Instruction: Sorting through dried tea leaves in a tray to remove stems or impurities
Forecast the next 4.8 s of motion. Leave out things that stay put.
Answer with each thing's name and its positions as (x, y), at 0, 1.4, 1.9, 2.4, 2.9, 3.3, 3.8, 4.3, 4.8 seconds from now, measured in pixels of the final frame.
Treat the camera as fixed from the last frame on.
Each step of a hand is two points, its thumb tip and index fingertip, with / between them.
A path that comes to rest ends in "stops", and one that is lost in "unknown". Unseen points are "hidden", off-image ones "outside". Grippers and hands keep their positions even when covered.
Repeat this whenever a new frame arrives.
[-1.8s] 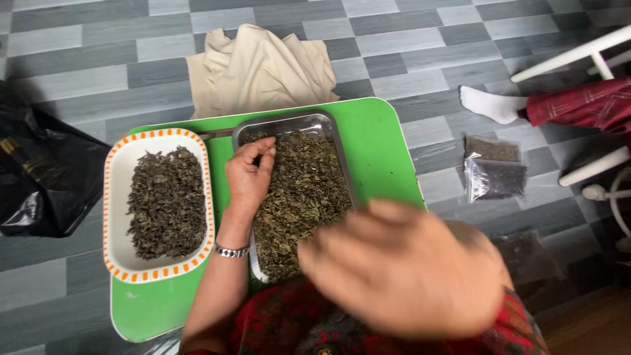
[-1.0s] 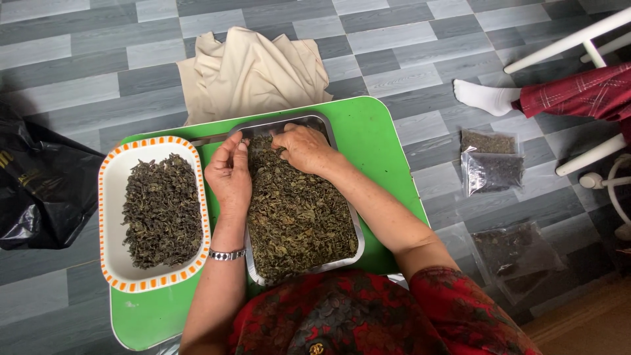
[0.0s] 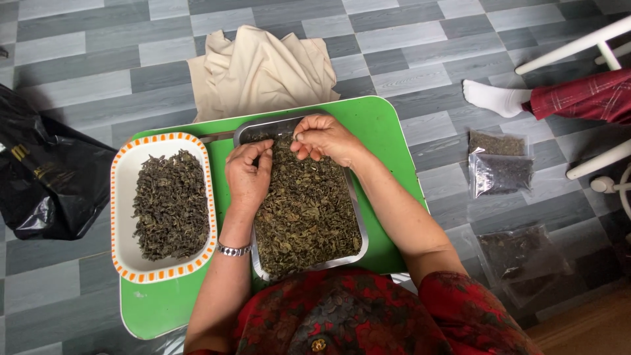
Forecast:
small bunch of tea stems: (304, 141) (322, 133) hidden hidden hidden (316, 143) hidden hidden hidden
left hand: (269, 150)/(273, 145) (277, 155)/(282, 152) (288, 162)/(292, 159) (295, 174)/(297, 165) (290, 168)/(293, 162) (287, 171)/(293, 174) (266, 157)/(280, 159) (272, 158)/(285, 153) (271, 157)/(285, 154)
right hand: (297, 138)/(294, 136) (318, 125)/(311, 123) (312, 163)/(304, 163) (308, 166)/(306, 166) (310, 156)/(308, 159) (311, 141)/(307, 138) (301, 156)/(294, 155) (303, 161)/(298, 161) (298, 151)/(296, 153)

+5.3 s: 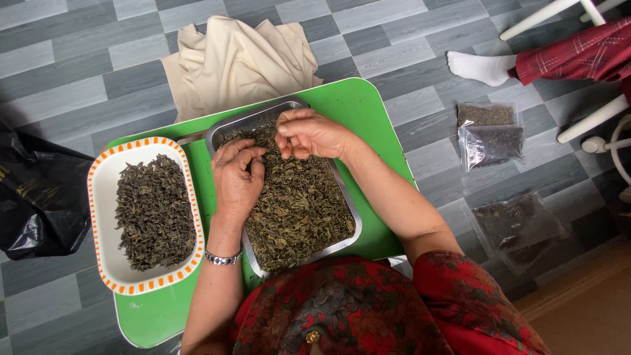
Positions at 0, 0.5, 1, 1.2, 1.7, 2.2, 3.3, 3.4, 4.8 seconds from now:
left hand: (256, 157)/(264, 152) (275, 174)/(270, 163) (274, 169)/(267, 166) (256, 153)/(256, 151) (222, 149)/(232, 141) (214, 150)/(223, 140) (273, 172)/(268, 162) (270, 174)/(267, 164) (266, 175)/(263, 164)
right hand: (280, 129)/(279, 134) (283, 144)/(277, 145) (283, 145)/(276, 146) (284, 142)/(276, 143) (272, 172)/(266, 167) (274, 152)/(270, 151) (269, 160)/(268, 162) (273, 166)/(269, 167) (273, 155)/(269, 156)

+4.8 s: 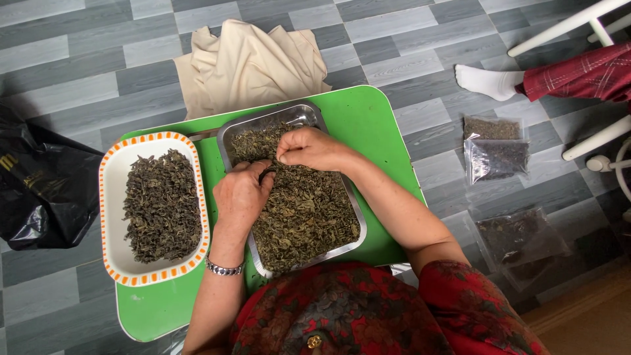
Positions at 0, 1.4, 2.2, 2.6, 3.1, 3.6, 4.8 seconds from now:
small bunch of tea stems: hidden hidden (278, 155) (278, 154) (295, 154) (300, 148) hidden
left hand: (273, 176)/(270, 165) (234, 164)/(235, 156) (233, 161)/(241, 155) (249, 156)/(257, 155) (253, 155)/(259, 156) (252, 154)/(257, 154) (268, 157)/(262, 159)
right hand: (281, 156)/(277, 157) (273, 171)/(260, 169) (276, 154)/(276, 156) (277, 155)/(276, 154) (286, 142)/(277, 149) (291, 133)/(282, 144) (290, 163)/(287, 162)

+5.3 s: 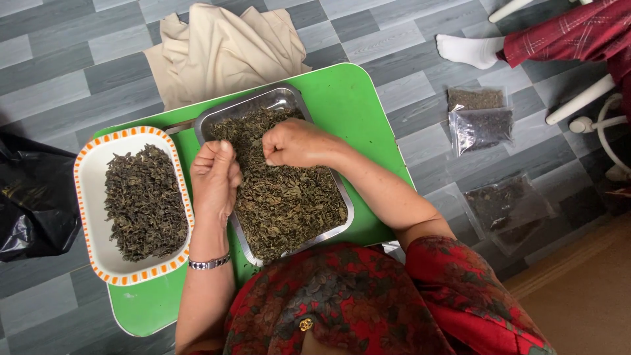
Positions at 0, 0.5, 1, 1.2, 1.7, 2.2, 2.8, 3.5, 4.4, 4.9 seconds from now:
left hand: (228, 141)/(228, 151) (228, 143)/(235, 144) (281, 175)/(277, 164) (261, 167)/(259, 158) (256, 163)/(257, 148) (258, 163)/(261, 155) (244, 160)/(245, 153) (246, 163)/(246, 159) (255, 144)/(274, 150) (241, 156)/(250, 151)
right hand: (266, 158)/(265, 161) (268, 143)/(271, 151) (297, 145)/(295, 143) (292, 156)/(296, 161) (276, 139)/(269, 138) (296, 145)/(289, 142) (273, 141)/(263, 134) (270, 119)/(269, 127) (283, 118)/(272, 118) (276, 148)/(268, 150)

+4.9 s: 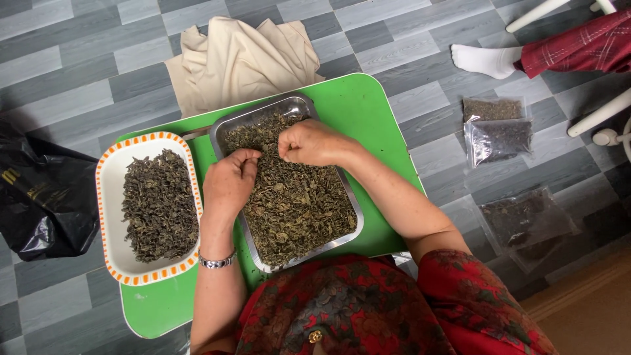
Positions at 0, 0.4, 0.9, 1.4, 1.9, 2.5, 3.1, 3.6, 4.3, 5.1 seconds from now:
dried tea leaf with stem: hidden hidden hidden hidden (268, 184) (262, 171) (261, 163) (262, 167) (258, 160) hidden
left hand: (252, 163)/(261, 157) (256, 163)/(260, 157) (255, 161)/(258, 157) (249, 170)/(254, 166) (266, 187)/(267, 183) (256, 170)/(263, 168) (255, 168)/(259, 165) (259, 161)/(263, 157) (249, 155)/(258, 155) (248, 157)/(251, 160)
right hand: (286, 155)/(278, 157) (281, 161)/(276, 156) (277, 160)/(271, 160) (283, 136)/(275, 136) (271, 135)/(274, 146) (270, 128)/(272, 149) (275, 153)/(267, 158) (268, 170)/(263, 172) (265, 161)/(265, 163) (271, 166)/(271, 168)

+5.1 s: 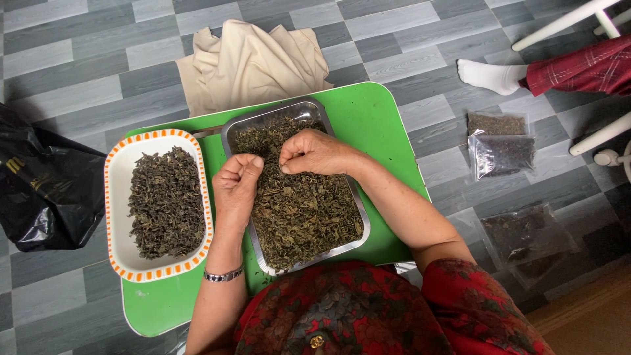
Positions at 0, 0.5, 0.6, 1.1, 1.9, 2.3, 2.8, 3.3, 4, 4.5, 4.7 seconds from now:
left hand: (260, 158)/(262, 161) (255, 157)/(254, 158) (260, 158)/(257, 159) (262, 160)/(258, 159) (260, 161)/(256, 161) (258, 160)/(255, 160) (257, 161)/(254, 160) (275, 170)/(274, 166) (266, 166)/(268, 167) stops
right hand: (282, 168)/(281, 170) (303, 155)/(295, 152) (293, 167)/(285, 163) (286, 155)/(286, 161) (288, 136)/(285, 143) (279, 163)/(273, 166) (278, 156)/(276, 158) (282, 145)/(282, 150) (281, 148)/(282, 152) (282, 167)/(277, 168) (281, 153)/(278, 156)

